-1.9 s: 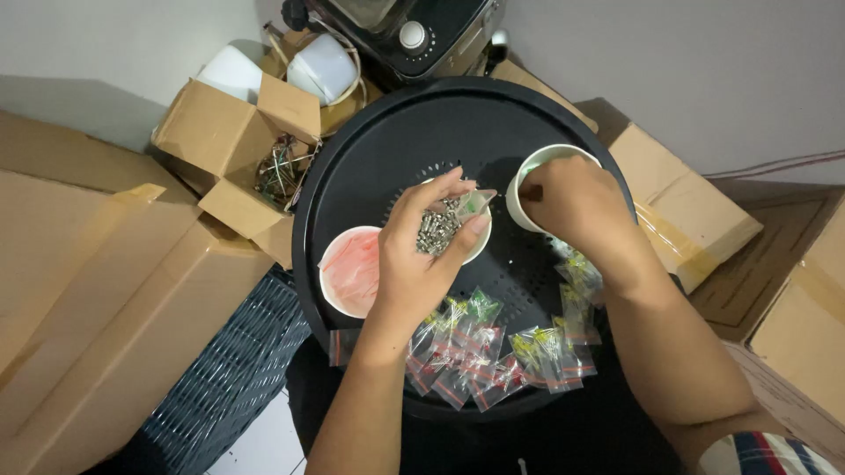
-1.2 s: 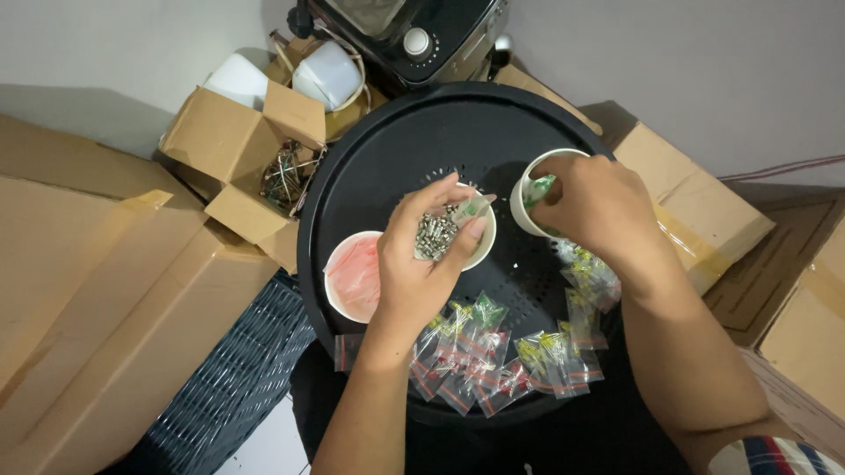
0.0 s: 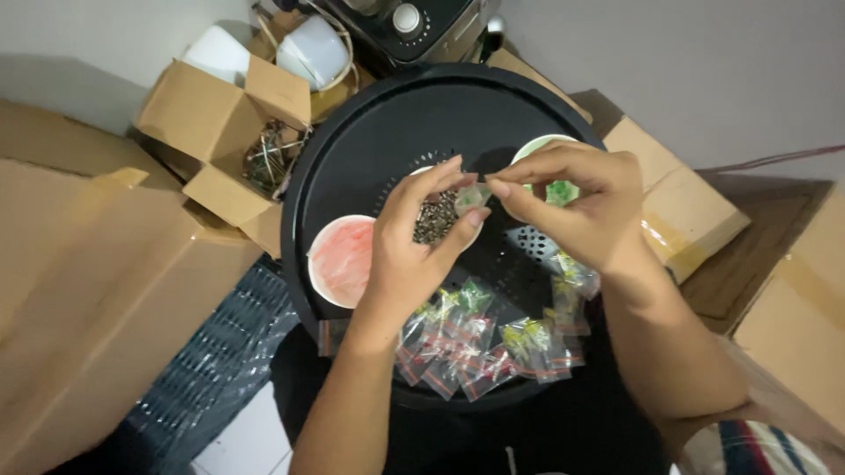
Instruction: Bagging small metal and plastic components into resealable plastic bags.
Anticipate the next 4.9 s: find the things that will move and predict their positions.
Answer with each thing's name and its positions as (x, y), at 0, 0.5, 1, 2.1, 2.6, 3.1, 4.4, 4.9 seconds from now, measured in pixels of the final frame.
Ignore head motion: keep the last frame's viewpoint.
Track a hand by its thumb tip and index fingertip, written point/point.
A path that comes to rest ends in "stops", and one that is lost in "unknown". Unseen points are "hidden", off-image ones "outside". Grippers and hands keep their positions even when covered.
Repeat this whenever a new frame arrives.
small clear resealable bag with green LEDs: (471, 198) (467, 200) (468, 202) (463, 204) (450, 205) (465, 202) (417, 177) (414, 182)
green LED: hidden hidden hidden hidden (545, 177) (534, 139) hidden hidden
left hand: (489, 213)/(459, 158) (481, 211)/(456, 156) (483, 212)/(456, 159) (439, 192)/(426, 132) (447, 201)/(421, 137) (488, 223)/(439, 146) (433, 193)/(383, 142) (435, 195)/(382, 146)
right hand: (486, 191)/(499, 178) (485, 183)/(491, 178) (484, 185)/(484, 180) (515, 192)/(521, 185) (520, 189)/(524, 183) (521, 154)/(530, 153) (486, 168)/(481, 160) (457, 198)/(457, 190)

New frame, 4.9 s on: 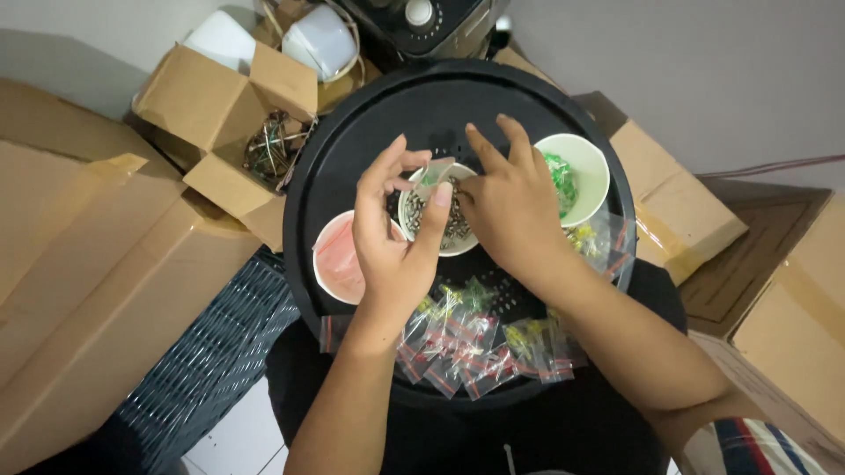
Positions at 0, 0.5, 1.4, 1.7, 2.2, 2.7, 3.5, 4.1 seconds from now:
small clear resealable bag with green LEDs: (430, 177) (437, 173) (470, 191) (470, 190) (457, 186) (447, 176) (476, 196) (475, 198)
left hand: (452, 191)/(399, 138) (454, 188)/(406, 136) (479, 206)/(441, 144) (481, 206)/(440, 144) (469, 196)/(445, 141) (446, 188)/(427, 138) (490, 215)/(447, 150) (493, 214)/(443, 144)
right hand: (467, 195)/(467, 187) (463, 196)/(463, 190) (508, 168)/(504, 167) (528, 156)/(528, 161) (540, 195)/(539, 183) (548, 199)/(542, 193) (522, 175)/(540, 162) (507, 176)/(520, 171)

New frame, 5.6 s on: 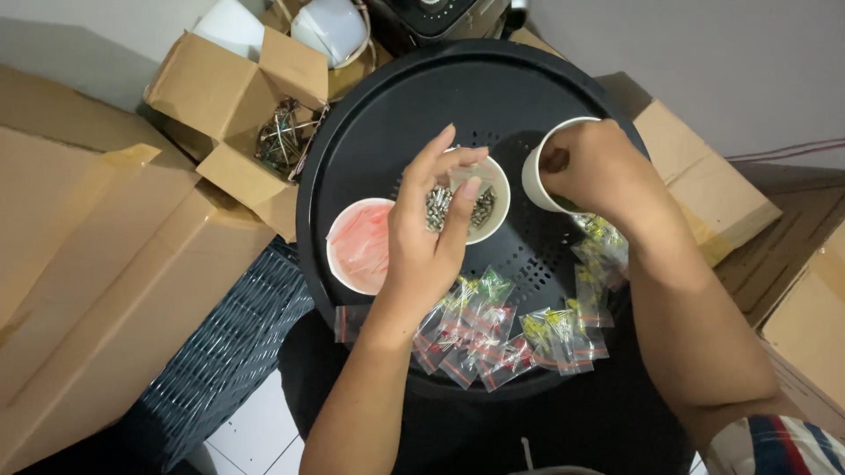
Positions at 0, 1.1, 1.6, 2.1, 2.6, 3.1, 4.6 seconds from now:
small clear resealable bag with green LEDs: (462, 178) (491, 196) (490, 190) (499, 190) (493, 199) (487, 184) (489, 190)
left hand: (475, 184)/(453, 128) (507, 214)/(470, 145) (493, 204)/(467, 166) (505, 196)/(499, 182) (494, 189)/(489, 190) (496, 191)/(485, 170) (479, 186)/(472, 184)
right hand: (546, 175)/(547, 167) (529, 172)/(535, 160) (510, 193)/(498, 175) (508, 188)/(509, 179) (505, 177)/(499, 177) (500, 183)/(491, 173) (510, 166)/(514, 163)

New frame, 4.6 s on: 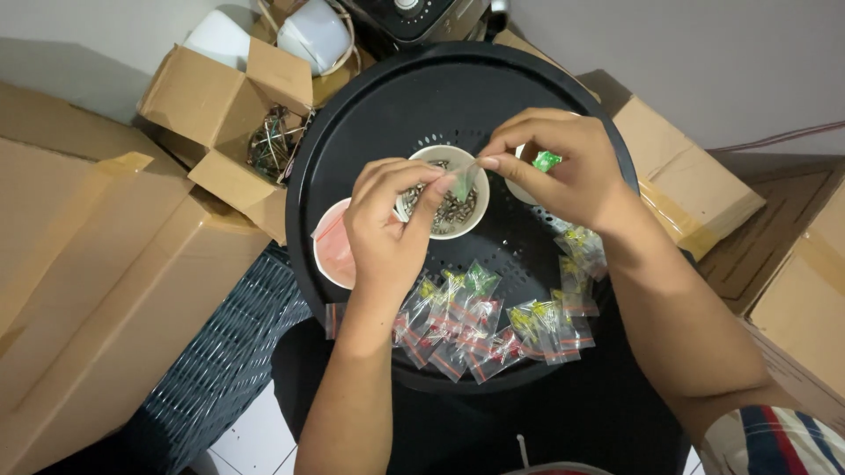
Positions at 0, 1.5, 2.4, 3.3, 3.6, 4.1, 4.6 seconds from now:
small clear resealable bag with green LEDs: (461, 181) (463, 190) (456, 183) (461, 188) (461, 191) (472, 189) (492, 234)
left hand: (450, 177)/(442, 175) (462, 181)/(458, 179) (448, 184)/(447, 176) (448, 185)/(440, 178) (444, 183)/(442, 182) (475, 204)/(452, 168) (510, 256)/(496, 234)
right hand: (480, 158)/(484, 155) (472, 168)/(467, 170) (460, 176)/(458, 164) (468, 175)/(473, 169) (472, 179)/(479, 176) (483, 191)/(491, 175) (493, 243)/(488, 232)

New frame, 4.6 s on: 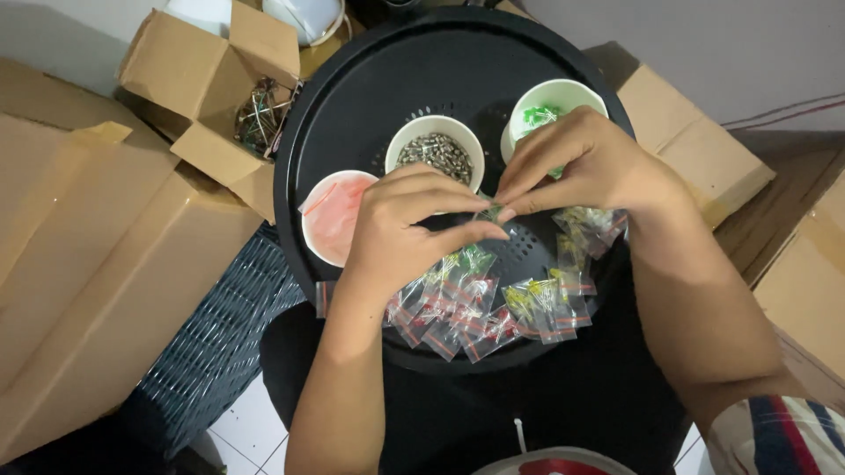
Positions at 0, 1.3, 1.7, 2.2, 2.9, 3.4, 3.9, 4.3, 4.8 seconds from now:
small clear resealable bag with green LEDs: (490, 212) (469, 265) stops
empty clear resealable bag: hidden hidden hidden hidden (456, 188) (501, 153) (490, 169) (490, 155) (477, 164)
left hand: (507, 230)/(493, 207) (390, 183)/(380, 220) (348, 207)/(318, 187) (346, 211)/(341, 205) (469, 182)/(451, 159) (482, 161)/(489, 147) (492, 178)/(473, 168) (495, 173)/(496, 135) (505, 183)/(468, 154)
right hand: (489, 218)/(484, 206) (434, 235)/(424, 226) (404, 213)/(397, 197) (408, 205)/(399, 183) (487, 160)/(481, 166) (526, 141)/(519, 126) (499, 163)/(488, 134) (505, 149)/(499, 120) (487, 167)/(492, 143)

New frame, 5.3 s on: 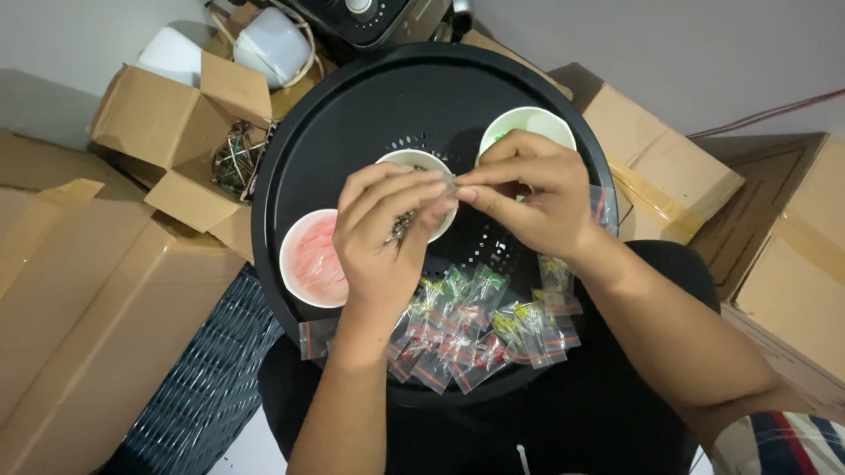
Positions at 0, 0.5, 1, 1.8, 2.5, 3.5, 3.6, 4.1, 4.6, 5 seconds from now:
empty clear resealable bag: (446, 193) (448, 206) (430, 198) (410, 221) (419, 207) (427, 204) (428, 207) (405, 270) (397, 267) (402, 254)
green LED: hidden hidden hidden hidden (515, 159) (492, 138) (483, 148) (461, 160) (466, 153) (468, 150)
left hand: (455, 197)/(446, 181) (461, 199)/(443, 178) (456, 197)/(443, 179) (430, 225)/(380, 209) (411, 202)/(396, 202) (457, 199)/(432, 187) (461, 205)/(429, 203) (447, 203)/(405, 187) (415, 290)/(398, 260) (399, 233)/(409, 228)
right hand: (455, 188)/(460, 177) (497, 143)/(486, 134) (497, 169)/(494, 158) (502, 171)/(493, 174) (502, 163)/(497, 167) (494, 121)/(499, 108) (492, 132)/(499, 121) (475, 146)/(480, 141) (483, 138)/(488, 131) (484, 137)/(489, 130)

